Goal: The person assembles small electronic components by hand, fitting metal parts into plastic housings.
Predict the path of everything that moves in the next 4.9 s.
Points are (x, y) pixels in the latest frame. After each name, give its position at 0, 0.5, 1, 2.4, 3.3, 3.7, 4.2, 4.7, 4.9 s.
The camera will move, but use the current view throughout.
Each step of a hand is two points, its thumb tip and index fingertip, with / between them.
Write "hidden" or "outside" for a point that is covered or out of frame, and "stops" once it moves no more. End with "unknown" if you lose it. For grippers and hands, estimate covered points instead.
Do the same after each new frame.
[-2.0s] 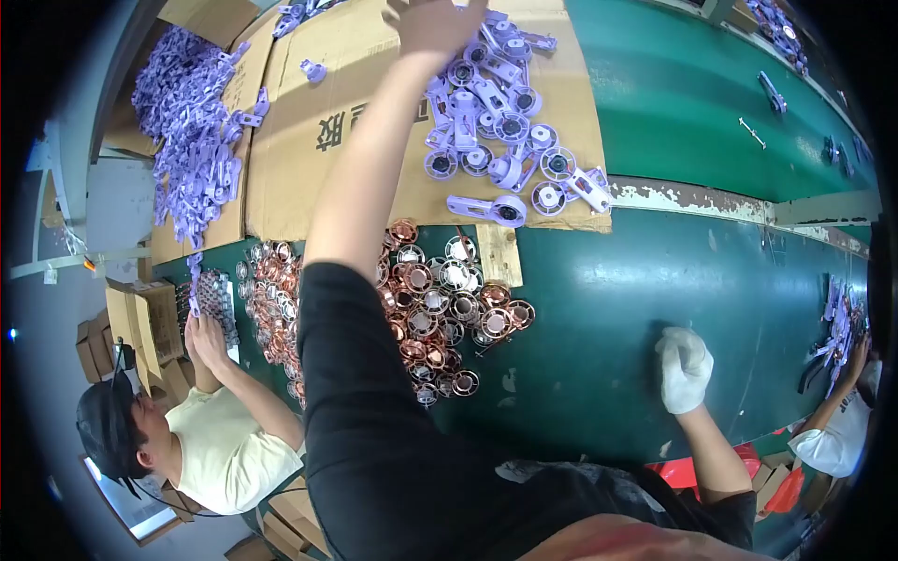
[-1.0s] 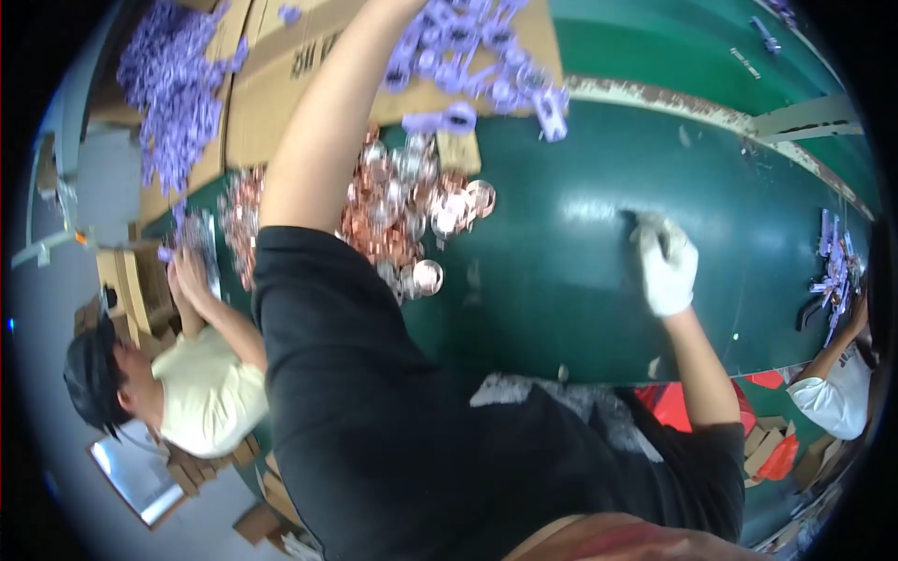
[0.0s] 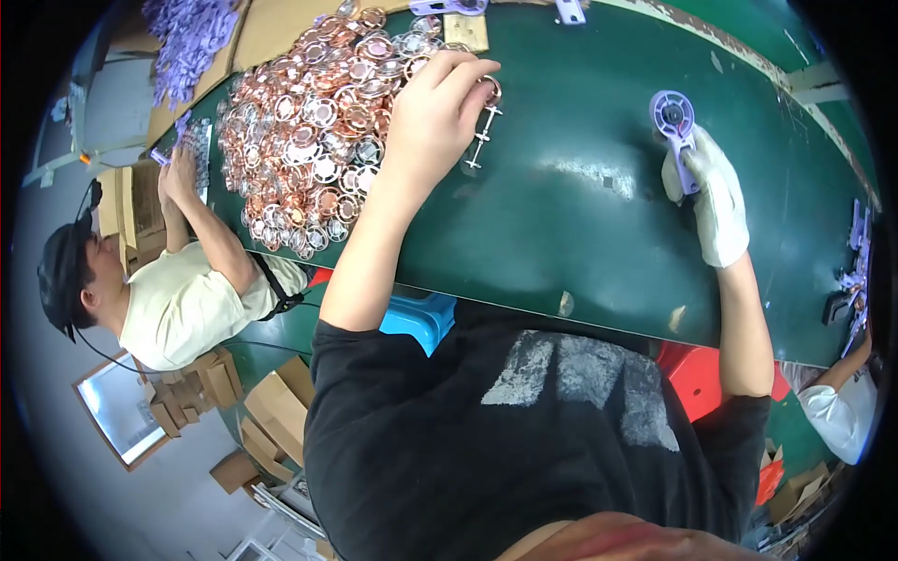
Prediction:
purple fan housing: (676, 129) (674, 140) (662, 155) (656, 204) (661, 132) hidden hidden hidden hidden
purple fan housing: (570, 10) (570, 10) (570, 10) (570, 10) (570, 10) (553, 5) (658, 156) stops
rose-gold round grille: (485, 91) (450, 150) (609, 157) (634, 183) (642, 102) hidden hidden hidden hidden
rose-gold round grille: hidden (483, 88) (483, 88) (483, 88) (483, 88) (483, 88) (483, 88) (501, 87) (599, 145)
left hand: (489, 88)/(493, 68) (460, 164)/(446, 129) (605, 151)/(628, 131) (644, 228)/(659, 157) (650, 92)/(654, 82) outside (629, 135)/(640, 100) (522, 104)/(498, 76) (572, 149)/(609, 122)
right hand: (688, 147)/(660, 134) (656, 168)/(662, 133) (670, 181)/(666, 148) (646, 231)/(635, 194) (646, 178)/(655, 148) (650, 169)/(650, 139) (653, 175)/(673, 126) (656, 172)/(666, 151) (664, 168)/(670, 149)

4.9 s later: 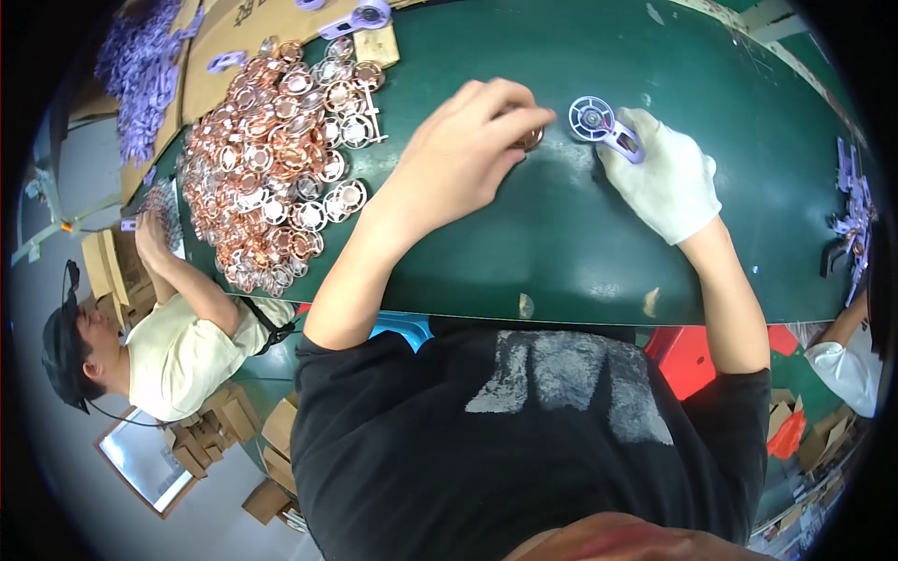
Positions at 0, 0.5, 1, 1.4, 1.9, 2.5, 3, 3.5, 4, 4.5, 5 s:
purple fan housing: (603, 126) (607, 145) (610, 187) (590, 182) hidden hidden hidden hidden hidden hidden hidden
purple fan housing: hidden hidden hidden hidden hidden (591, 124) (567, 175) (612, 117) (617, 120) (607, 162) (605, 168)
rose-gold round grille: (529, 135) (548, 146) (572, 174) (580, 192) hidden hidden hidden hidden hidden hidden hidden
rose-gold round grille: (351, 195) (351, 195) (351, 195) (351, 195) (351, 195) (351, 195) (351, 187) (544, 137) (553, 137) (568, 142) (569, 151)
left hand: (506, 144)/(537, 107) (561, 182)/(558, 119) (582, 207)/(594, 148) (586, 205)/(602, 161) outside (560, 137)/(562, 105) (376, 194)/(340, 168) (537, 166)/(552, 116) (557, 169)/(554, 110) (567, 176)/(573, 114) (565, 181)/(569, 131)
right hand: (612, 143)/(618, 120) (618, 161)/(619, 136) (590, 199)/(592, 166) (568, 203)/(575, 178) (611, 137)/(613, 98) (603, 163)/(581, 127) (563, 196)/(568, 158) (622, 133)/(624, 108) (635, 137)/(635, 108) (608, 169)/(601, 132) (589, 185)/(595, 151)

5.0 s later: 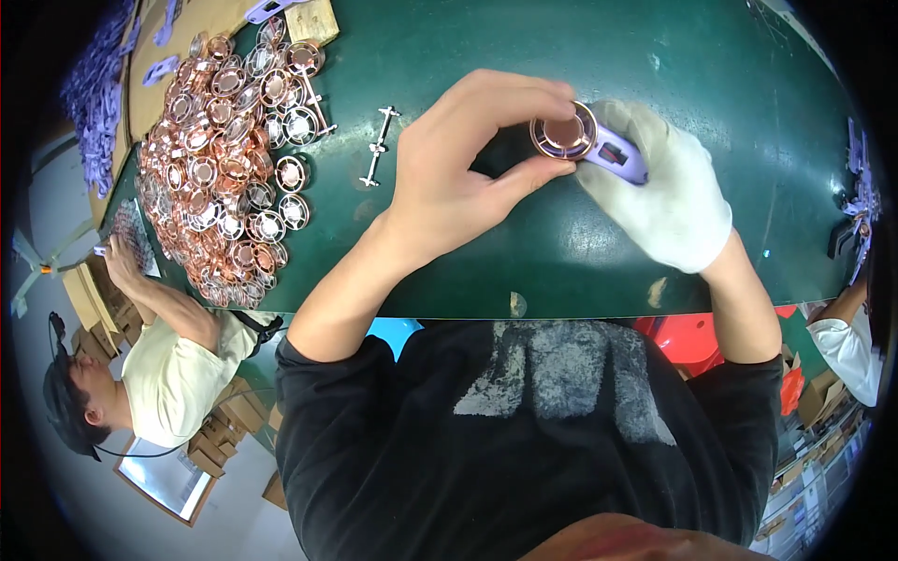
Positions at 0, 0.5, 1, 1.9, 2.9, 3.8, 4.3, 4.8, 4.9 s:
purple fan housing: (606, 149) (581, 166) hidden hidden hidden hidden hidden hidden hidden
purple fan housing: (269, 8) (269, 8) (383, 26) (602, 139) (597, 165) (575, 140) hidden hidden hidden
rose-gold round grille: (563, 130) (571, 183) hidden hidden hidden hidden hidden hidden hidden
left hand: (558, 164)/(563, 108) (581, 192)/(599, 137) outside (385, 172)/(332, 151) (563, 184)/(579, 116) (578, 162)/(594, 115) unknown
right hand: (587, 167)/(591, 124) (557, 191)/(569, 152) (617, 89)/(614, 57) (585, 137)/(587, 98) (582, 158)/(588, 132) (556, 177)/(573, 131) (609, 98)/(616, 45) (610, 98)/(606, 58) (606, 111)/(611, 56)

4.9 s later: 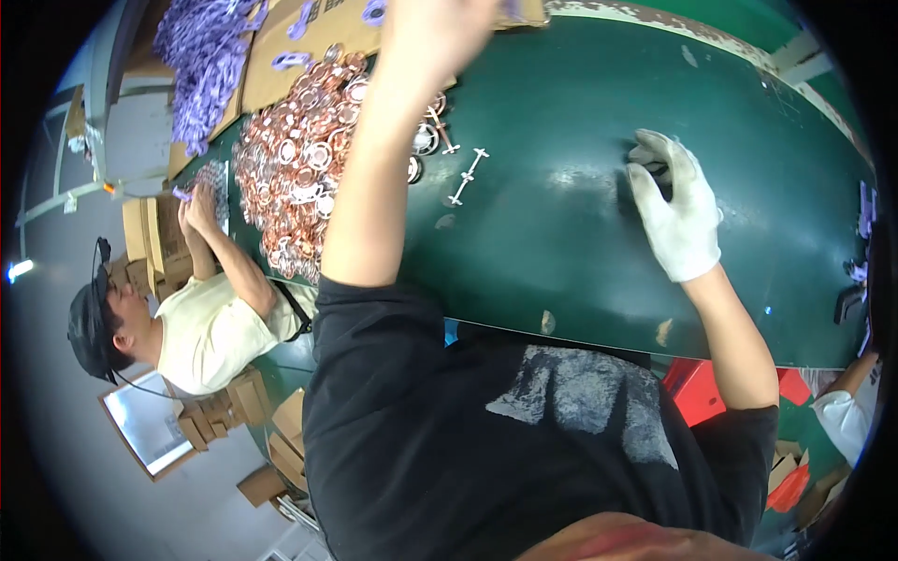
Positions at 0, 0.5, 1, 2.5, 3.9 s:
purple fan housing: (508, 8) (584, 210) (601, 186) (605, 210) hidden
left hand: outside (548, 217)/(551, 176) (412, 129)/(409, 109) (611, 228)/(626, 191) (452, 62)/(501, 55)
right hand: (632, 177)/(639, 132) (595, 224)/(602, 192) (611, 196)/(618, 167) (587, 232)/(599, 208) (621, 179)/(634, 121)

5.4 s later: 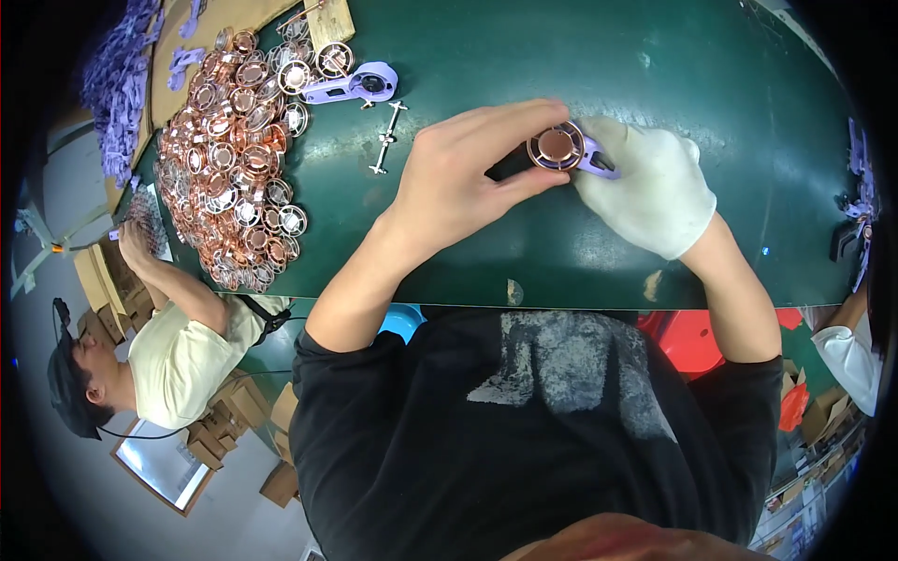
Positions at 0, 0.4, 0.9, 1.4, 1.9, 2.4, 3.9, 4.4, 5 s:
purple fan housing: (591, 157) (588, 157) (574, 110) hidden hidden hidden hidden hidden hidden
purple fan housing: (356, 86) (356, 86) (356, 86) (356, 86) (546, 116) (598, 106) (570, 158) hidden hidden
rose-gold round grille: (556, 146) (567, 169) (511, 30) outside hidden hidden hidden hidden hidden
rose-gold round grille: hidden hidden hidden hidden (285, 94) (291, 84) (569, 163) hidden hidden
left hand: (551, 172)/(563, 111) (562, 199)/(575, 125) (545, 84)/(551, 56) outside (529, 126)/(507, 91) (328, 84)/(296, 57) (570, 189)/(583, 123) unknown
right hand: (584, 165)/(581, 143) (546, 184)/(558, 203) (564, 143)/(574, 96) (591, 107)/(586, 71) (554, 158)/(556, 79) (575, 120)/(589, 81) (551, 183)/(551, 156) (585, 111)/(587, 70) (597, 110)/(579, 71)

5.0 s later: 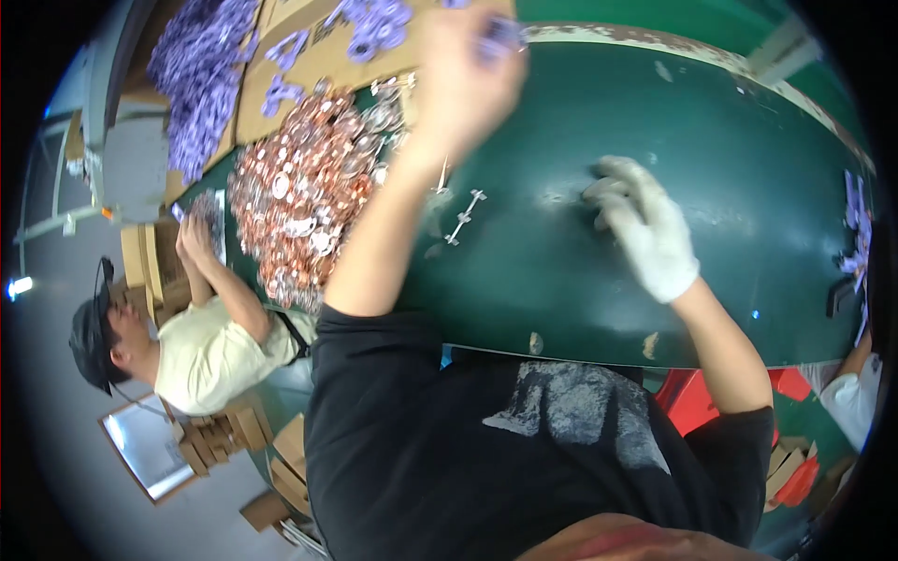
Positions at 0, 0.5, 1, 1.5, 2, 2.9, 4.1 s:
purple fan housing: (497, 38) (606, 175) (613, 190) (611, 221) (607, 232) (602, 97) hidden
rose-gold round grille: (399, 143) (399, 143) (407, 136) (584, 205) (582, 218) (567, 77) hidden
left hand: (517, 55)/(508, 20) (499, 205)/(528, 183) (415, 140)/(407, 129) (576, 217)/(582, 170) (575, 243)/(588, 191) (568, 62)/(575, 64) (537, 209)/(564, 198)
right hand: (609, 199)/(600, 166) (612, 200)/(600, 176) (603, 204)/(615, 173) (598, 223)/(601, 194) (593, 237)/(597, 217) (605, 192)/(619, 150) (594, 215)/(590, 175)

